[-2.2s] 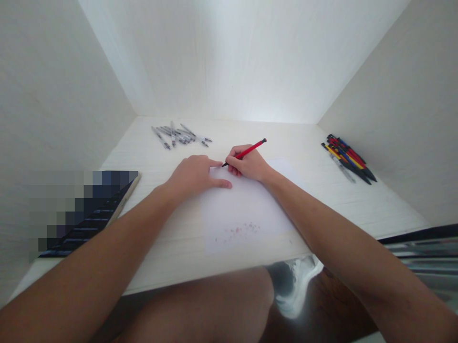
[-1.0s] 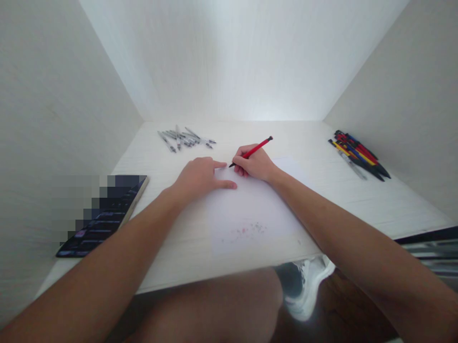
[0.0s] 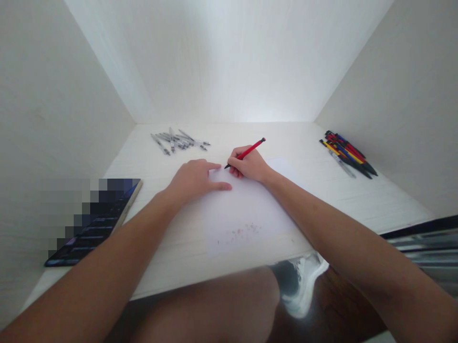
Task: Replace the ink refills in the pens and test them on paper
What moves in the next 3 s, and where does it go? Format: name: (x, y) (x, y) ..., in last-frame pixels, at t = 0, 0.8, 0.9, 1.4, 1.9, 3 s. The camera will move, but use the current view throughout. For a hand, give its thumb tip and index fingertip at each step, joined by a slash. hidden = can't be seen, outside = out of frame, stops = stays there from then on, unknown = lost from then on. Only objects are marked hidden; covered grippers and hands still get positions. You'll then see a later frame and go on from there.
red pen with black tip: (245, 152) (247, 151) (254, 145) (287, 127) (311, 118) (355, 133)
right hand: (230, 162)/(232, 167) (230, 162)/(233, 165) (236, 152)/(240, 157) (286, 101)/(280, 127) (345, 93)/(312, 125) (354, 140)/(349, 139)

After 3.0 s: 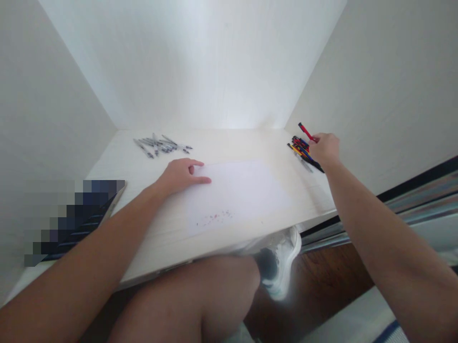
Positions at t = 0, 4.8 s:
left hand: (210, 180)/(203, 167) (180, 171)/(171, 168)
right hand: (309, 142)/(307, 142) (288, 314)/(278, 323)

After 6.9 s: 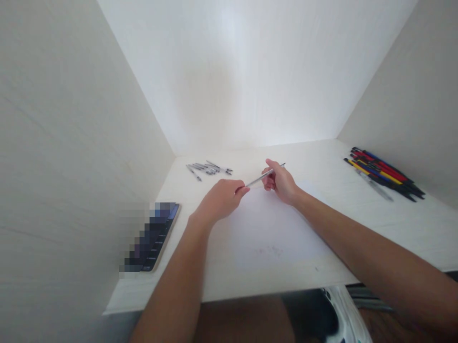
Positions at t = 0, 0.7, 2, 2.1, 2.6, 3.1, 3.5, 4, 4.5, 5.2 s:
clear pen barrel: (255, 181) (252, 176) (251, 172) (251, 172) (250, 173) (244, 175) (241, 178) (236, 177) (232, 178) (232, 179)
clear pen rear section with clip: (276, 169) (271, 168) (272, 166) (271, 166) (271, 168) (267, 170) (264, 171) (261, 174) (259, 174) (261, 178)
left hand: (249, 185)/(241, 198) (246, 182)/(239, 190) (247, 182)/(241, 172) (245, 181)/(241, 174) (243, 173)/(240, 179) (243, 174)/(239, 182) (248, 181)/(239, 170) (243, 176)/(241, 176) (240, 175)/(239, 179) (242, 180)/(239, 177)
right hand: (264, 155)/(267, 177) (260, 162)/(268, 180) (262, 157)/(268, 175) (261, 158)/(267, 176) (261, 159)/(266, 177) (257, 160)/(265, 179) (254, 162)/(258, 180) (249, 168)/(249, 180) (250, 180)/(252, 175) (253, 173)/(257, 176)

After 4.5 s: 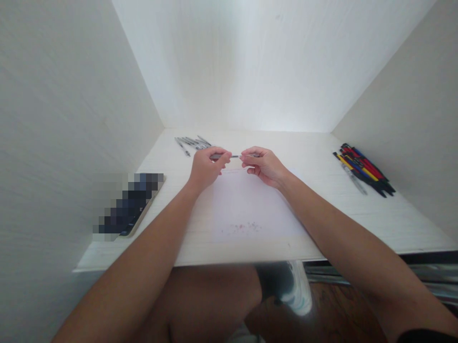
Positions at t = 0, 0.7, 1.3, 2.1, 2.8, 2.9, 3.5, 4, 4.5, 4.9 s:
clear pen rear section with clip: (250, 155) (252, 160) (251, 162) (252, 158) (245, 166) (245, 167) (247, 163) (247, 164) (258, 159) (257, 162)
black ink refill: (233, 156) (235, 158) (234, 162) (223, 161) hidden hidden hidden hidden hidden hidden
left hand: (231, 153)/(229, 158) (232, 159)/(230, 157) (231, 163)/(234, 163) (222, 161)/(219, 170) (223, 162)/(219, 169) (223, 162)/(220, 169) (222, 165)/(219, 172) stops
right hand: (240, 159)/(244, 155) (245, 155)/(248, 158) (244, 159)/(246, 155) (252, 154)/(253, 150) (243, 160)/(245, 156) (243, 159)/(246, 156) (246, 154)/(249, 153) (246, 154)/(248, 152) (256, 157)/(256, 162) (251, 163)/(251, 162)

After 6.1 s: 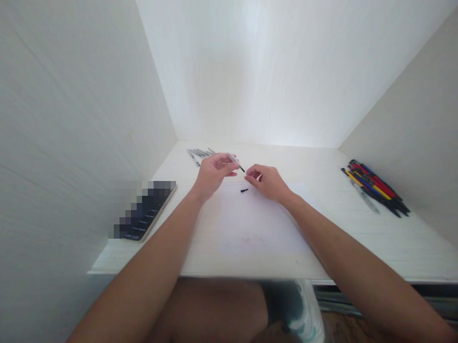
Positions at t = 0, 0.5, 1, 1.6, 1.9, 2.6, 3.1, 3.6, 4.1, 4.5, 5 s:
clear pen barrel: (233, 159) (223, 148) (220, 162) (225, 167) (221, 163) (222, 168) (223, 171) (228, 176) (227, 170) hidden hidden
black ink refill: (243, 170) (239, 166) (243, 166) (242, 165) (243, 169) (251, 167) (259, 166) (258, 165) (287, 223) (290, 234) (287, 233)
left hand: (240, 164)/(236, 162) (229, 149)/(225, 143) (224, 172)/(226, 162) (237, 175)/(235, 164) (234, 163)/(234, 166) (243, 171)/(246, 167) (231, 172)/(231, 178) (237, 174)/(232, 184) (236, 167)/(229, 181) (240, 213)/(229, 229) (266, 273)/(255, 282)
right hand: (247, 177)/(247, 179) (245, 177)/(244, 180) (245, 176)/(245, 179) (248, 174)/(246, 177) (248, 173)/(247, 175) (245, 169)/(246, 167) (250, 165)/(256, 168) (250, 164)/(250, 168) (269, 220)/(272, 226) (276, 237)/(276, 239) (276, 238)/(275, 241)

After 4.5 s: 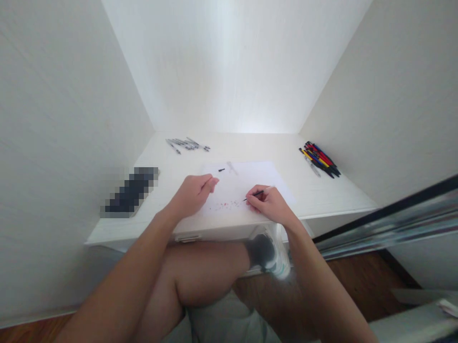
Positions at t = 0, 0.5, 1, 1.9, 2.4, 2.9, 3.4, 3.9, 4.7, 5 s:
clear pen barrel: hidden hidden hidden (220, 215) (183, 204) (180, 202) (180, 201) (184, 202) (208, 221) (209, 225)
black ink refill: (256, 194) (255, 195) (256, 196) (255, 195) (261, 184) (260, 182) (264, 180) (267, 180) (236, 215) (236, 219)
left hand: (216, 180)/(209, 195) (238, 219)/(232, 231) (236, 216)/(228, 230) (232, 214)/(232, 217) (191, 200)/(190, 197) (186, 194)/(183, 200) (186, 195)/(183, 195) (186, 197)/(188, 194) (209, 219)/(212, 222) (210, 223)/(213, 225)
right hand: (247, 198)/(247, 200) (247, 200)/(246, 203) (248, 200)/(247, 203) (247, 199)/(246, 202) (251, 186)/(251, 187) (253, 182)/(251, 182) (256, 181)/(258, 180) (259, 180)/(261, 178) (227, 216)/(226, 216) (229, 220)/(227, 218)

